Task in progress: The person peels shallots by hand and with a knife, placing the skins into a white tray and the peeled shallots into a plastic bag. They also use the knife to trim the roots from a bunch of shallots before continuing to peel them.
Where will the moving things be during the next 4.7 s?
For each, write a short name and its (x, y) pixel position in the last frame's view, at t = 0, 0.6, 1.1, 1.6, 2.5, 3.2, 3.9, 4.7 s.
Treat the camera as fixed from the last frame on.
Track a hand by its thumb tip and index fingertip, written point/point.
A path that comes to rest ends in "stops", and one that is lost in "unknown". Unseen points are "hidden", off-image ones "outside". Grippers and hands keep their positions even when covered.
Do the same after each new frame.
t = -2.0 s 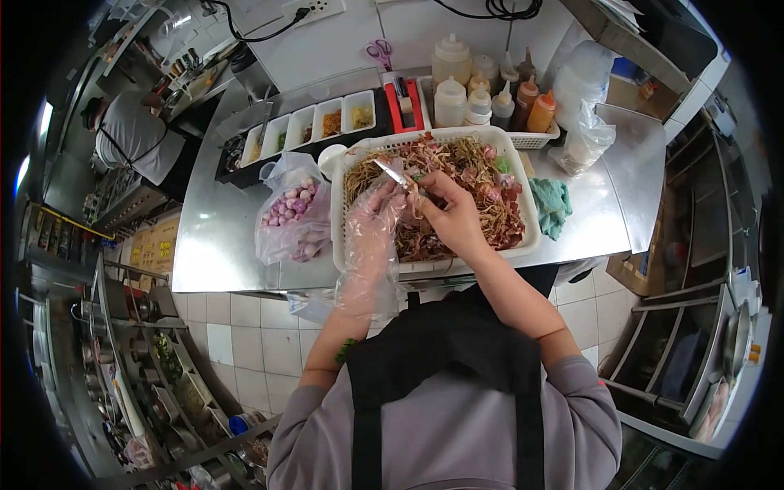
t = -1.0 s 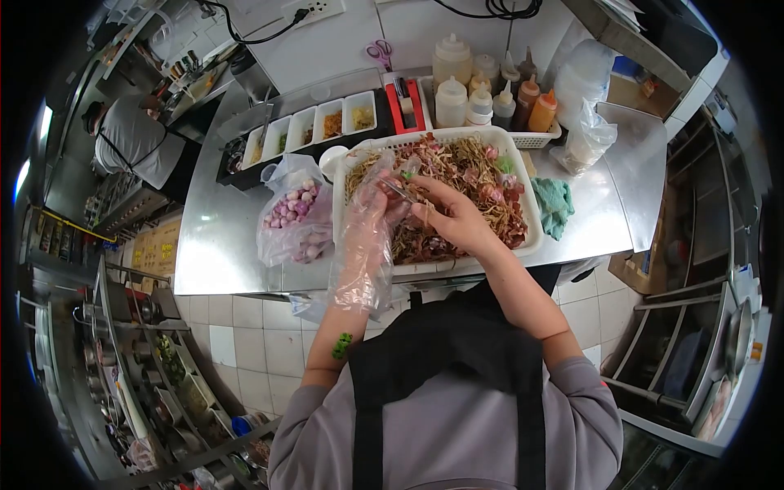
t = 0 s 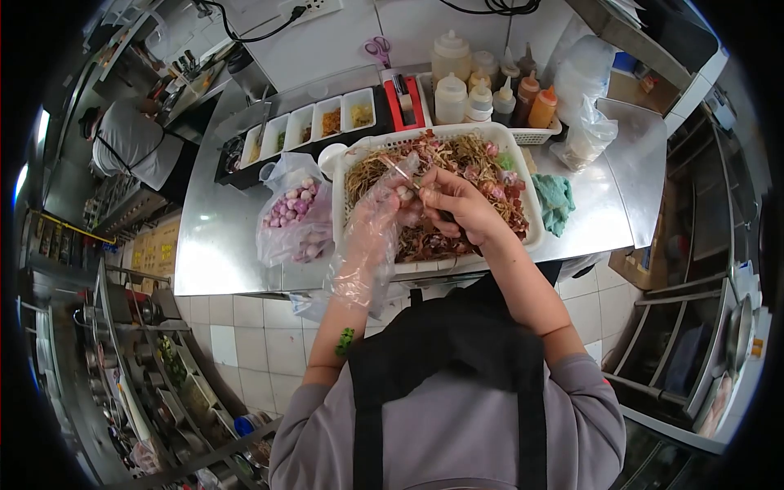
small paring knife: (419, 191) (444, 196) (415, 192) (424, 197) (420, 186) (405, 193) (404, 189) (403, 200)
left hand: (397, 197)/(407, 181) (383, 192)/(388, 170) (377, 184)/(387, 179) (399, 202)/(403, 190) (390, 187)/(395, 175) (380, 186)/(386, 179) (389, 189)/(386, 176) (380, 190)/(387, 182)
right hand: (421, 196)/(423, 194) (433, 184)/(435, 186) (429, 203)/(419, 177) (417, 213)/(416, 187) (432, 197)/(426, 170) (418, 209)/(413, 185) (419, 203)/(412, 184) (417, 212)/(411, 186)

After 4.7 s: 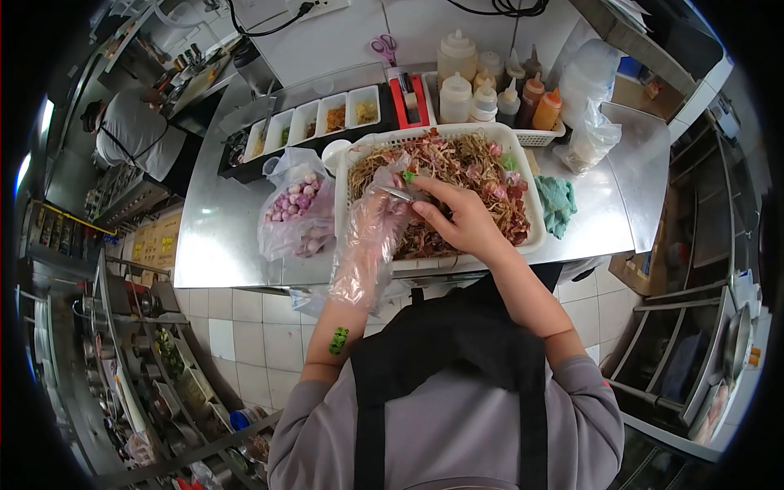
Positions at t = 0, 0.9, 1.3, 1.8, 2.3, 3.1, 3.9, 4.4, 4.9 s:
small paring knife: (405, 196) (433, 177) (412, 190) (413, 196) (427, 183) (405, 184) (414, 184) (410, 182) (406, 193)
left hand: (383, 186)/(390, 179) (398, 190)/(407, 180) (398, 191)/(401, 182) (403, 189)/(407, 180) (402, 194)/(405, 184) (391, 178)/(391, 170) (393, 187)/(392, 171) (399, 192)/(396, 175) (397, 194)/(394, 174)
right hand: (419, 209)/(415, 182) (440, 187)/(440, 172) (425, 206)/(422, 187) (431, 206)/(424, 183) (435, 192)/(428, 185) (418, 199)/(415, 186) (427, 196)/(422, 179) (420, 191)/(416, 177) (425, 203)/(419, 180)

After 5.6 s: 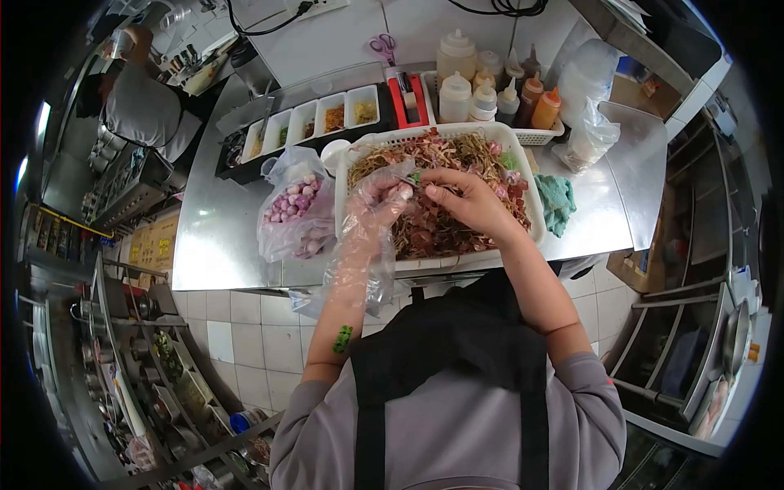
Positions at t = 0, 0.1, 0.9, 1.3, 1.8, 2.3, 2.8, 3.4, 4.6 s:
small paring knife: (416, 183) (416, 181) (419, 175) (413, 186) (414, 166) (393, 190) (414, 168) (401, 194) (402, 192)
single shallot: (404, 192) (402, 188) (398, 185) (398, 181) (387, 182) (386, 180) (388, 185) (391, 187) (396, 184)
left hand: (405, 195)/(403, 176) (403, 193)/(403, 175) (394, 186)/(390, 169) (395, 194)/(390, 176) (385, 188)/(382, 168) (383, 192)/(376, 172) (385, 191)/(381, 174) (384, 192)/(384, 171) (393, 192)/(385, 168)
right hand: (427, 193)/(420, 180) (429, 191)/(423, 175) (431, 186)/(426, 172) (422, 197)/(415, 175) (424, 179)/(421, 164) (411, 203)/(406, 175) (426, 185)/(415, 179) (418, 206)/(411, 184) (421, 204)/(416, 178)

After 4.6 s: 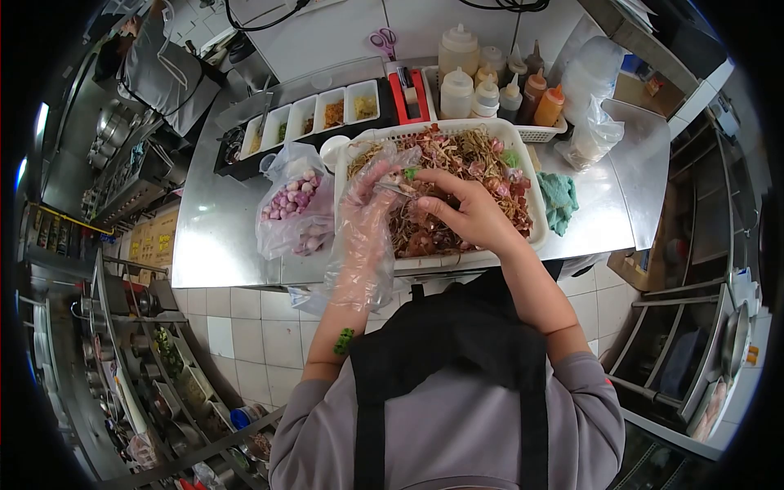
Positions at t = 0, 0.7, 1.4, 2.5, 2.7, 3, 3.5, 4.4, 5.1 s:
small paring knife: (402, 191) (393, 186) (401, 181) (403, 197) (402, 195) (416, 182) (402, 193) (462, 183) (481, 164)
single shallot: (396, 183) (383, 190) (395, 191) (402, 190) (401, 190) (407, 194) (398, 188) hidden hidden
bunch of shallots with dry stalks: (467, 158) (467, 158) (467, 158) (467, 158) (467, 158) (467, 158) (467, 158) (467, 158) (433, 191)
left hand: (393, 190)/(385, 165) (392, 190)/(386, 168) (410, 201)/(387, 163) (408, 205)/(394, 175) (406, 205)/(396, 184) (408, 207)/(401, 185) (396, 201)/(390, 174) (268, 175)/(266, 165) (431, 244)/(422, 227)
right hand: (421, 203)/(417, 177) (416, 199)/(408, 182) (421, 198)/(416, 176) (427, 206)/(417, 181) (424, 206)/(417, 182) (428, 193)/(422, 182) (424, 205)/(414, 174) (481, 195)/(468, 176) (483, 179)/(480, 157)

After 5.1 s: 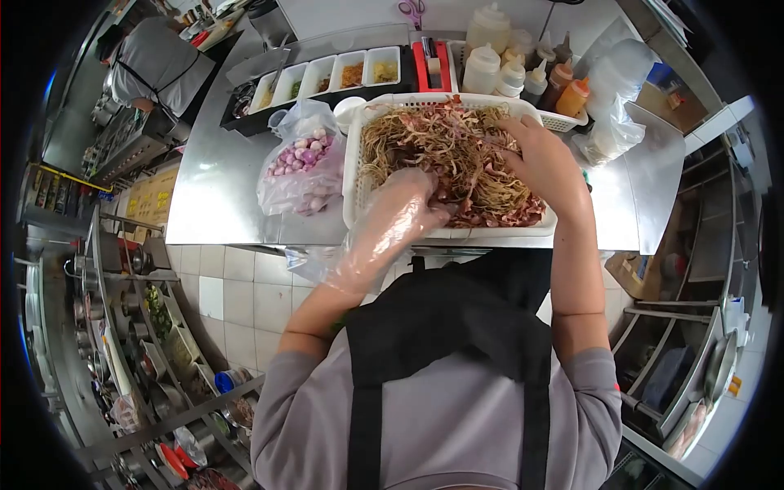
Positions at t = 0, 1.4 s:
small paring knife: (505, 138) (542, 37)
bunch of shallots with dry stalks: (456, 157) (496, 81)
left hand: (444, 214)/(436, 196) (413, 108)/(420, 99)
right hand: (506, 154)/(505, 132) (534, 67)/(544, 64)

